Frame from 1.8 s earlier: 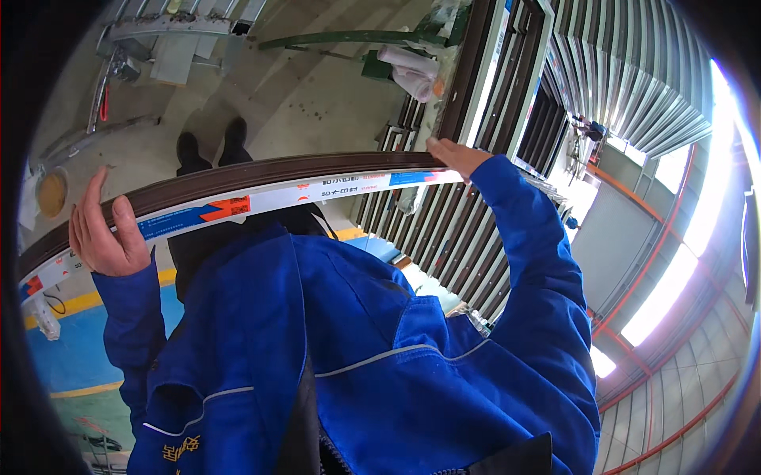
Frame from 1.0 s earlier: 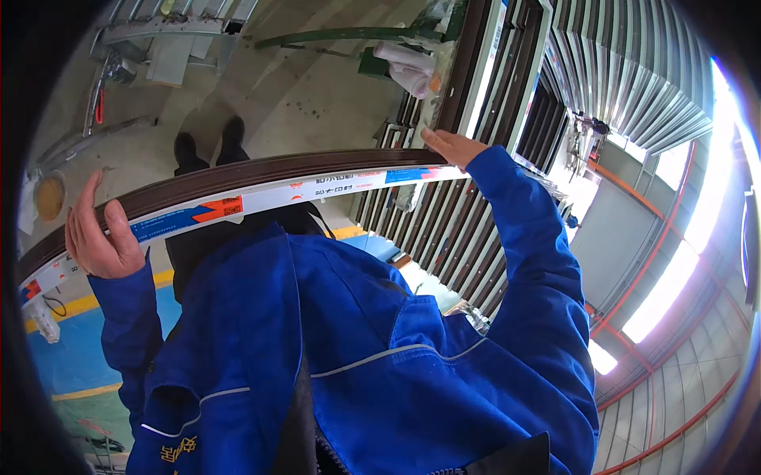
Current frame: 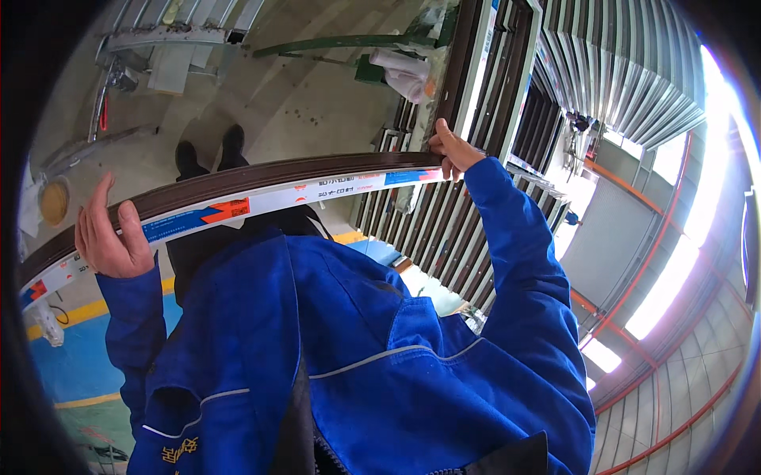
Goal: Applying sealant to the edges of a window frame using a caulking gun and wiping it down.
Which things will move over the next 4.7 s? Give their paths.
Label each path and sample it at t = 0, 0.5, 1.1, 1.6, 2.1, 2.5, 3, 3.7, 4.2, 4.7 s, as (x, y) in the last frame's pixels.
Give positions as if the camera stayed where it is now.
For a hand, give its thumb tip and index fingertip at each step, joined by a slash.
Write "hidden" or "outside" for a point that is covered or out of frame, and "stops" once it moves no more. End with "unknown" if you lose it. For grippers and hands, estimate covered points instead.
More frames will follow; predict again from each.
left hand: (120, 201)/(109, 172) (121, 200)/(109, 173) (125, 201)/(111, 177) (115, 185)/(103, 178) (108, 194)/(100, 191) (109, 195)/(101, 194) (110, 194)/(103, 193) (110, 199)/(107, 197) stops
right hand: (439, 122)/(433, 144) (419, 157)/(432, 153) (417, 138)/(423, 136) outside outside outside stops

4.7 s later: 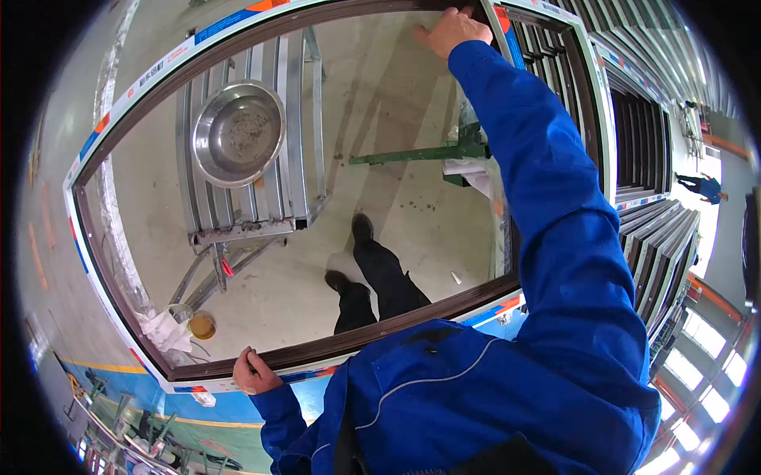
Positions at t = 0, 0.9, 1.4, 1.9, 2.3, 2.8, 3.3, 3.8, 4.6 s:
left hand: (250, 353)/(249, 348) (252, 352)/(250, 349) (262, 345)/(264, 347) (258, 333)/(254, 332) (246, 330)/(233, 325) (325, 339)/(306, 326) (382, 315)/(369, 304) stops
right hand: (414, 25)/(455, 19) (289, 92)/(317, 79) (243, 145)/(242, 140) (264, 164)/(284, 136) (613, 248)/(605, 239) (624, 241)/(607, 252) (591, 266)/(562, 274) (567, 264)/(545, 265) (560, 300)/(547, 269)

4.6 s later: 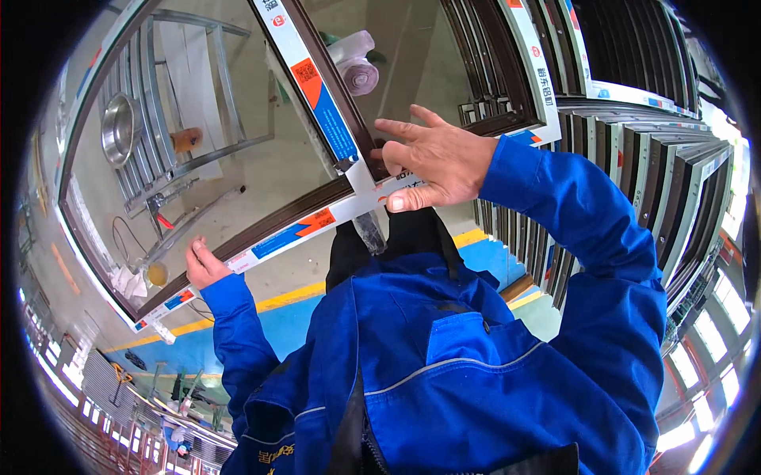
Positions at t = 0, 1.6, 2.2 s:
right hand: (397, 212)/(405, 166) (403, 210)/(420, 189) (404, 204)/(427, 186)

